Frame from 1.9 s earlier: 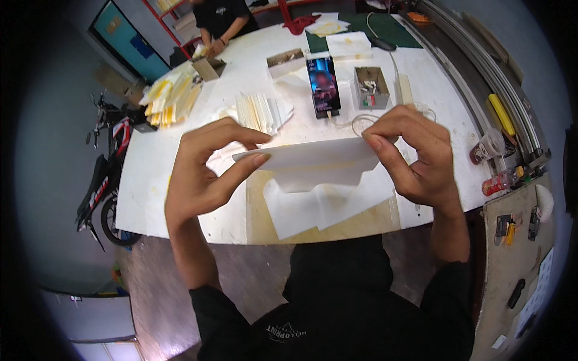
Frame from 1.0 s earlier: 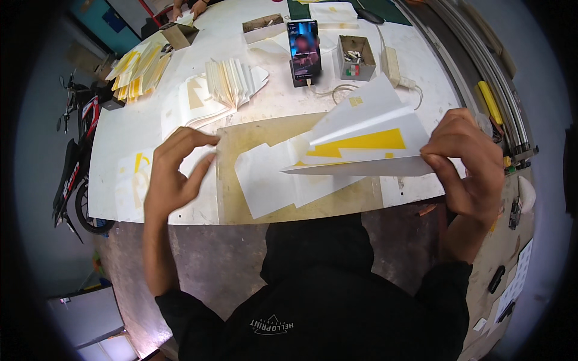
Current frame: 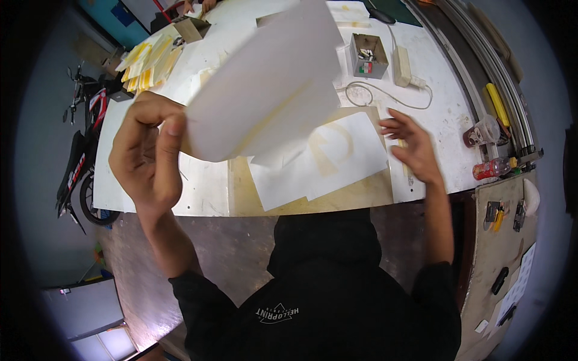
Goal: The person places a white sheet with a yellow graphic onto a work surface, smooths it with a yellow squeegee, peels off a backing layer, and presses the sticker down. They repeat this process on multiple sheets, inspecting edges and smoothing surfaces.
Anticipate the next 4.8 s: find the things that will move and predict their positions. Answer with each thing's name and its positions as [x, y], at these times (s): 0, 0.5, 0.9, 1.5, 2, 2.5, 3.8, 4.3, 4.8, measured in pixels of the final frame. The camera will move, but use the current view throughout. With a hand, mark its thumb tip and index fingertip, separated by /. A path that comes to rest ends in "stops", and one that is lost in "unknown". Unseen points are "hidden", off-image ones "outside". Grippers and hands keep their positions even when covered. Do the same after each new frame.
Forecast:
white sheet with yellow graphic and lettering: [266, 90] [168, 119] [153, 106] [138, 116] [257, 173] [327, 188] [325, 206] [320, 218] [321, 221]
translucent yellow squeegee: hidden [403, 154] [403, 154] [403, 154] [403, 154] [405, 149] [351, 146] [343, 185] [391, 141]
left hand: [180, 119]/[180, 117] [106, 143]/[116, 137] [106, 149]/[117, 138] [102, 154]/[110, 145] [219, 204]/[191, 137] [299, 167]/[284, 165] [303, 178]/[293, 174] [302, 190]/[294, 183] [298, 197]/[291, 189]
right hand: [384, 150]/[388, 113] [230, 149]/[226, 145] [217, 158]/[215, 160] [196, 199]/[191, 179] [297, 203]/[293, 193] [403, 160]/[419, 159] [376, 158]/[388, 163] [368, 185]/[379, 183] [386, 151]/[390, 154]

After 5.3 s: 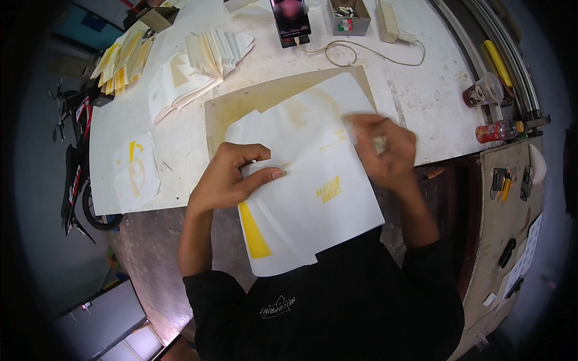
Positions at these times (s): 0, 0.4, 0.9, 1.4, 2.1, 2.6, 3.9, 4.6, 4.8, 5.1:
white sheet with yellow graphic and lettering: [309, 199] [301, 201] [308, 198] [299, 174] [315, 165] [307, 96] [321, 136] [323, 134] [326, 129] [305, 135]
translucent yellow squeegee: [377, 143] [319, 145] [317, 138] [394, 98] [401, 106] stops
left hand: [278, 176]/[271, 168] [284, 171]/[273, 169] [284, 166]/[274, 166] [278, 157]/[266, 160] [279, 180]/[274, 172] [232, 123]/[230, 113] [322, 149]/[311, 117] [321, 149]/[308, 118] [317, 169]/[305, 136] [344, 196]/[337, 164]
right hand: [361, 128]/[370, 135] [354, 149]/[364, 148] [340, 158]/[348, 154] [405, 106]/[417, 105] [340, 121]/[335, 121] [383, 74]/[376, 60] [374, 140]/[382, 133] [371, 132]/[376, 125] [357, 91]/[360, 85] [278, 95]/[273, 86]

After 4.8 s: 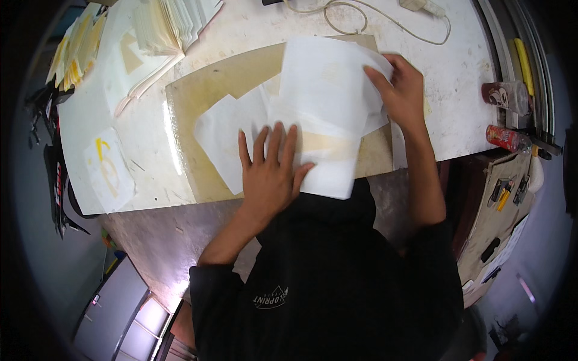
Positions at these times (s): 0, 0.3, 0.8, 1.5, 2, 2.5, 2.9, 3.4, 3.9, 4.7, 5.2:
white sheet with yellow graphic and lettering: [321, 117] [294, 127] [279, 103] [309, 121] [307, 122] [309, 119] [284, 127] [286, 126] [283, 130] stops
left hand: [309, 164]/[294, 126] [340, 197]/[333, 161] [330, 173]/[319, 144] [308, 139]/[288, 104] [310, 136]/[303, 102] unknown
right hand: [364, 69]/[368, 60] [257, 72]/[250, 60] [308, 36]/[312, 31] [371, 137]/[381, 122] [347, 149]/[367, 126] [348, 150]/[362, 140] [317, 175]/[313, 153] [319, 123]/[329, 102] [312, 118]/[315, 95] [312, 121]/[313, 99] [316, 137]/[315, 98]

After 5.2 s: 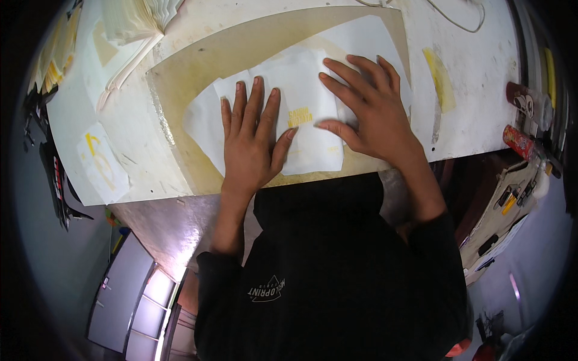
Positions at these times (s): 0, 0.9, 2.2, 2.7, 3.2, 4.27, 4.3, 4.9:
left hand: [290, 129]/[276, 90] [293, 128]/[276, 87] [295, 130]/[276, 87] [299, 149]/[278, 88] [297, 148]/[276, 86] [335, 136]/[321, 84] stops
right hand: [325, 124]/[327, 79] [336, 141]/[323, 76] [341, 147]/[322, 75] [347, 146]/[324, 74] [345, 143]/[323, 73] [349, 141]/[325, 79] [349, 141]/[325, 79] [330, 93]/[327, 63]

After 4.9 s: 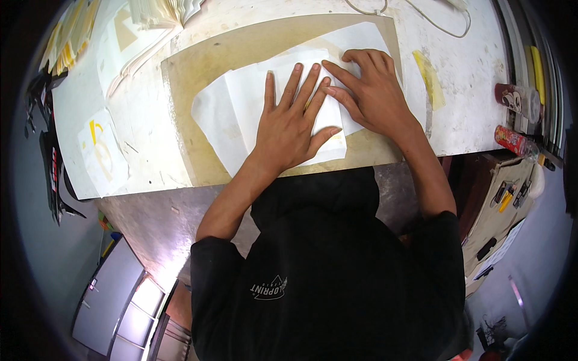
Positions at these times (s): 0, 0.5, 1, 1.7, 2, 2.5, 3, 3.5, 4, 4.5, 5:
left hand: [337, 129]/[325, 81] [317, 126]/[301, 78] [301, 127]/[288, 87] [297, 127]/[287, 88] stops
right hand: [330, 90]/[328, 64] [329, 92]/[329, 63] [330, 93]/[329, 64] [332, 94]/[332, 65] [333, 95]/[335, 65] [336, 130]/[334, 63] [346, 136]/[333, 61] [348, 136]/[334, 61] [348, 136]/[335, 61] [346, 134]/[333, 61] [404, 85]/[422, 62]

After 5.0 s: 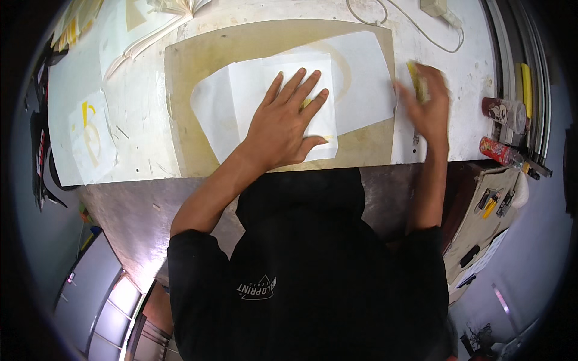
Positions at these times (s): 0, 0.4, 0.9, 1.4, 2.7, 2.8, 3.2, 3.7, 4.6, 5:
translucent yellow squeegee: [416, 79] [381, 109] [365, 131] [348, 92] [396, 126] stops
left hand: [323, 140]/[326, 94] [327, 146]/[326, 92] [329, 149]/[325, 89] [331, 149]/[318, 75] [271, 110]/[270, 78] [272, 118]/[274, 86] [284, 127]/[282, 89] unknown
right hand: [397, 93]/[414, 73] [391, 120]/[394, 111] [362, 141]/[364, 129] [352, 101]/[353, 88] [358, 148]/[362, 133] [326, 156]/[325, 140] [305, 152]/[303, 121] unknown

